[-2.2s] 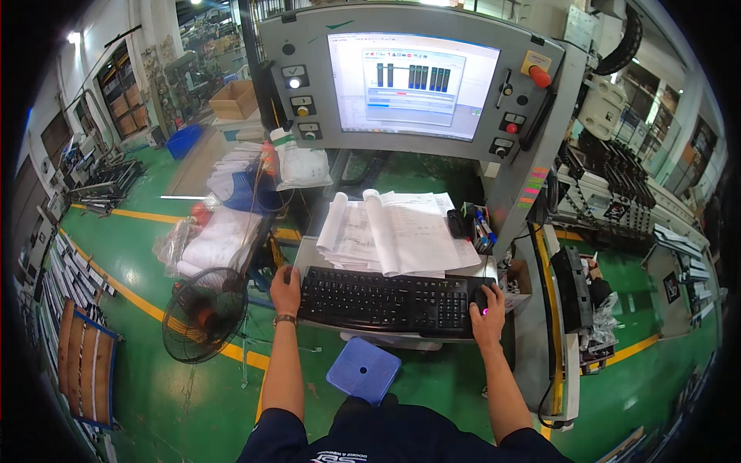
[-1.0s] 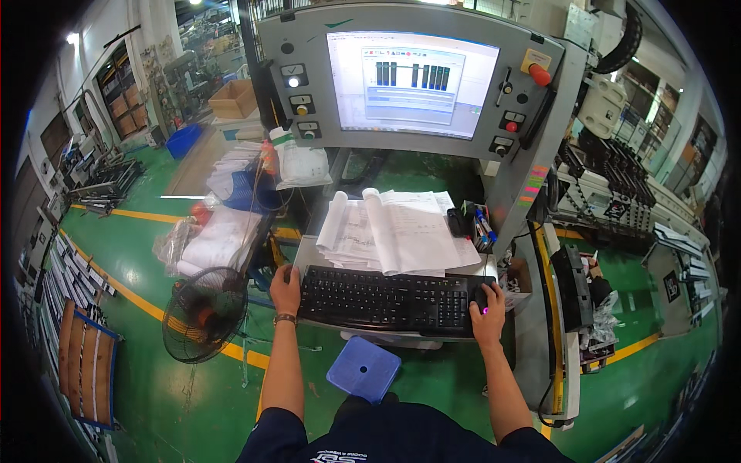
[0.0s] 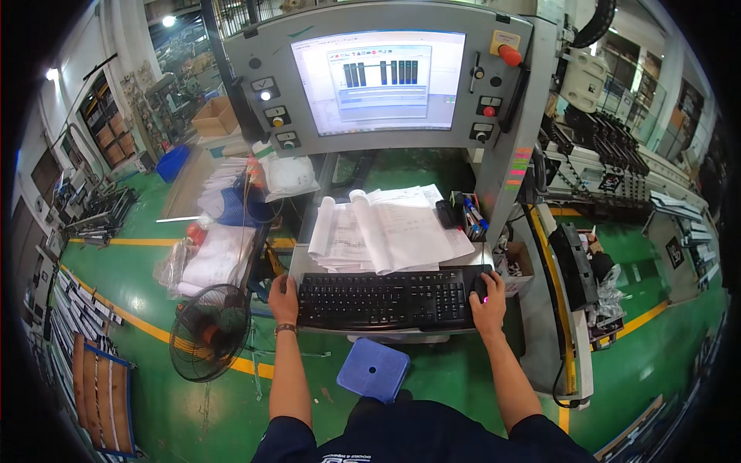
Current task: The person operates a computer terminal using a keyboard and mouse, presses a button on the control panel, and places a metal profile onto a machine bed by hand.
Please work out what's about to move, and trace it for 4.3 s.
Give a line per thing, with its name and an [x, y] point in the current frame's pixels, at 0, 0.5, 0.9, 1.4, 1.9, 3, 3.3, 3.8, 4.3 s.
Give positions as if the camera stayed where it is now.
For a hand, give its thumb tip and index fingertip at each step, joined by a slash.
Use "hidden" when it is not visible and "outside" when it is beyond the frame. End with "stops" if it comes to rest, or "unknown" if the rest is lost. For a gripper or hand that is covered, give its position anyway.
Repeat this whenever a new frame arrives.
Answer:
right hand: [475, 293]/[484, 276] [475, 294]/[484, 276] [475, 293]/[485, 274] [474, 293]/[486, 275] [448, 320]/[446, 307] [419, 309]/[425, 294] [473, 293]/[488, 273] [472, 294]/[482, 274] [473, 293]/[482, 274]

